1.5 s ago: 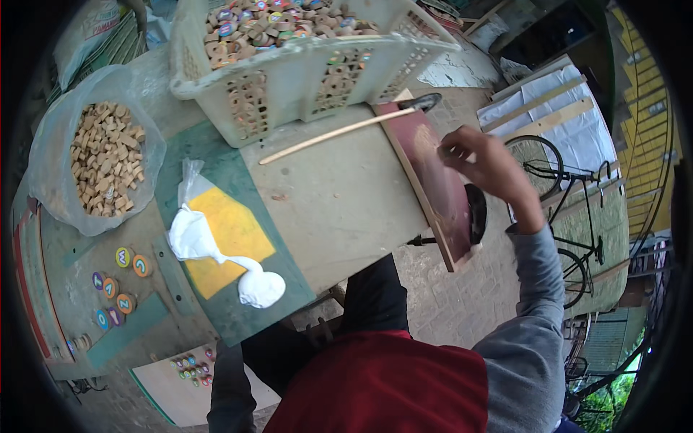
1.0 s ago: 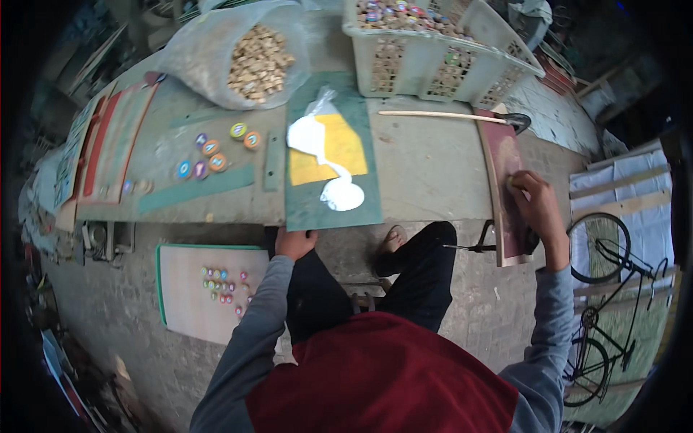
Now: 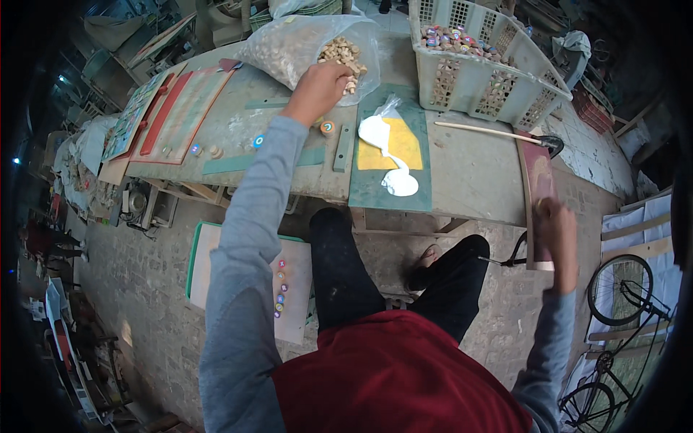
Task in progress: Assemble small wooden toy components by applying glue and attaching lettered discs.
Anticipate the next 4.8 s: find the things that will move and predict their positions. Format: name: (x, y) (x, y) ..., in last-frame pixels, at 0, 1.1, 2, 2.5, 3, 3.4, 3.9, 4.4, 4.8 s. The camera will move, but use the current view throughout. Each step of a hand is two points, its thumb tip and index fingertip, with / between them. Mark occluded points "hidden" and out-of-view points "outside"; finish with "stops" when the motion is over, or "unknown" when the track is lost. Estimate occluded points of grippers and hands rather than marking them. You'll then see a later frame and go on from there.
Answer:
letter disc with lime-green rim: hidden (547, 201) (546, 180) (547, 179) (552, 174) (500, 198) (466, 232) (463, 231) (457, 243)
small wooden knob peg: hidden (346, 138) (389, 187) (389, 175) (384, 188) (427, 221) (447, 230) (447, 233) (441, 241)
left hand: (345, 78)/(347, 72) (342, 140)/(347, 126) (384, 192)/(385, 181) (387, 184)/(386, 170) (375, 196)/(383, 180) (421, 231)/(420, 208) (444, 241)/(440, 222) (437, 242)/(441, 225) (429, 250)/(438, 232)
right hand: (545, 207)/(545, 210) (549, 206)/(551, 207) (551, 184)/(550, 184) (551, 183)/(550, 183) (553, 176)/(553, 173) (518, 208)/(503, 176) (472, 249)/(476, 216) (471, 248)/(474, 213) (466, 256)/(464, 229)

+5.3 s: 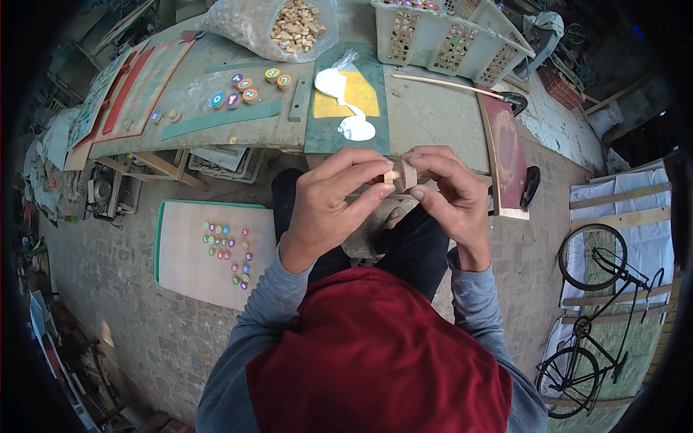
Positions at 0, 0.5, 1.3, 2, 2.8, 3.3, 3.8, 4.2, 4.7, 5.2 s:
letter disc with lime-green rim: (408, 175) (407, 171) (402, 170) (411, 162) (409, 174) (409, 182) (396, 198) (383, 196) (383, 208) (386, 212)
small wooden knob peg: (391, 176) (392, 177) (389, 173) (399, 167) (393, 176) (396, 184) (389, 211) (382, 212) (383, 224) (381, 226)
left hand: (385, 189)/(386, 166) (384, 185)/(385, 166) (384, 184)/(386, 164) (395, 178)/(394, 156) (392, 191)/(391, 168) (396, 197)/(396, 172) (381, 224)/(396, 160) (380, 229)/(381, 186) (379, 257)/(379, 203) (385, 254)/(382, 204)
right hand: (415, 193)/(411, 162) (413, 189)/(409, 159) (407, 184)/(404, 157) (417, 173)/(411, 138) (402, 194)/(397, 164) (405, 201)/(402, 170) (411, 199)/(385, 190) (385, 227)/(387, 186) (379, 236)/(378, 200) (367, 239)/(379, 199)

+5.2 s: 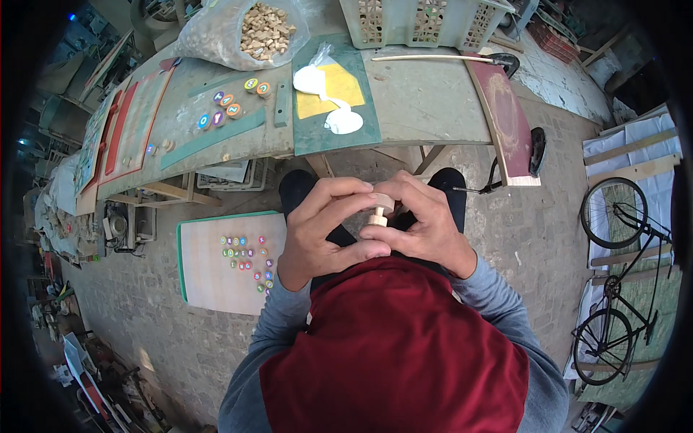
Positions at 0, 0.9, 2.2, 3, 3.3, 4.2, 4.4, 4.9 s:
letter disc with lime-green rim: (381, 202) (379, 213) (382, 214) (362, 201) (346, 201) (306, 224) (271, 233) (218, 275)
small wooden knob peg: (378, 219) (379, 230) (382, 228) (372, 212) (362, 206) (324, 216) (288, 223) hidden
left hand: (387, 247)/(374, 196) (395, 263)/(385, 186) (397, 257)/(386, 188) (362, 215)/(341, 163) (348, 213)/(332, 164) (314, 234)/(306, 212) (285, 239)/(274, 227) (223, 273)/(221, 278)
right hand: (367, 233)/(372, 191) (370, 241)/(372, 198) (371, 236)/(375, 200) (367, 215)/(357, 183) (359, 217)/(364, 184) (333, 224)/(325, 208) (360, 210)/(355, 198) (440, 197)/(440, 194)

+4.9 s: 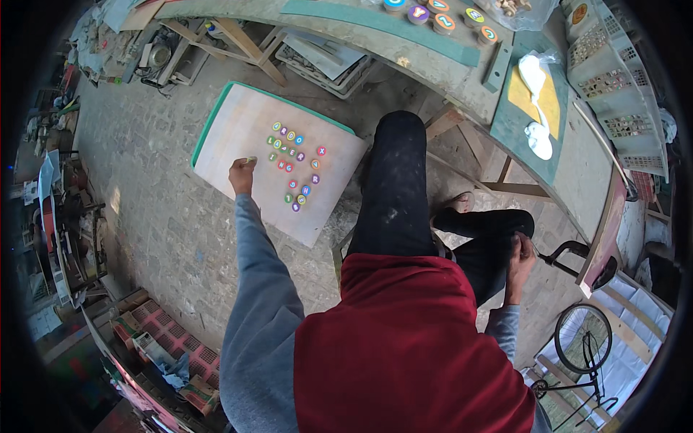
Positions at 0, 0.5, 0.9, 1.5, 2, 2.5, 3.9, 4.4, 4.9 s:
letter disc with lime-green rim: (251, 161) (266, 150) stops
left hand: (254, 159)/(248, 162) (267, 150)/(262, 152) (268, 153)/(262, 159) (268, 153)/(261, 155) (257, 179)/(259, 181) (285, 193)/(282, 188) (291, 184)/(285, 182) (290, 200)/(285, 196) (295, 189)/(289, 187)
right hand: (515, 237)/(515, 233) (505, 249)/(505, 245) (508, 247)/(507, 244) stops

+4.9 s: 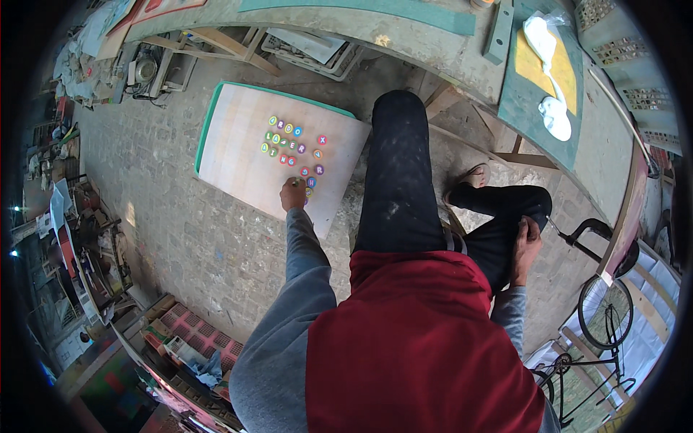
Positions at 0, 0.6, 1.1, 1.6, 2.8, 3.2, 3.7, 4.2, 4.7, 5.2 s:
blue letter H disc with knob: hidden hidden hidden hidden hidden outside outside outside (272, 181) (287, 177)
left hand: (302, 180)/(296, 179) (300, 202)/(291, 198) (298, 198)/(296, 194) (307, 203)/(298, 202) (297, 185)/(299, 192) (285, 184)/(291, 193) (247, 33)/(241, 26) (209, 1)/outside (273, 181)/(267, 180) (293, 179)/(285, 172)

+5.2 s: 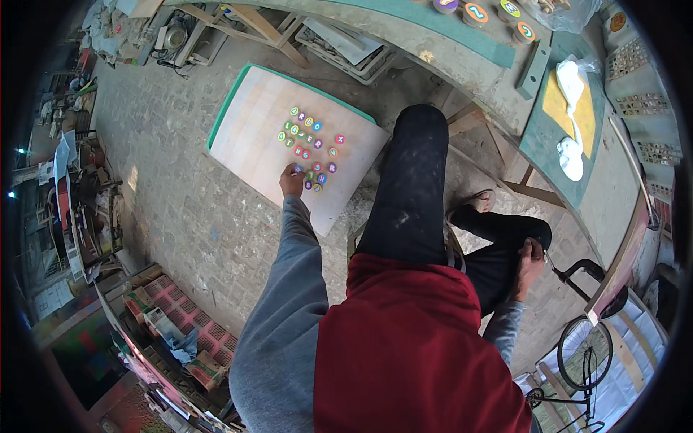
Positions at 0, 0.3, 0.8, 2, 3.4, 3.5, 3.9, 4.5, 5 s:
light blue letter O disc with knob: outside outside outside (279, 181) hidden hidden hidden hidden (300, 182)
purple letter Y disc with knob: (445, 3) (445, 3) (445, 3) (445, 3) (445, 3) (445, 3) outside outside (264, 148)
left hand: (302, 173)/(295, 164) (292, 173)/(282, 160) (365, 9)/outside (283, 177)/(275, 179) (315, 44)/(310, 26) (389, 9)/outside (447, 15)/outside (349, 7)/outside (267, 149)/(262, 143)

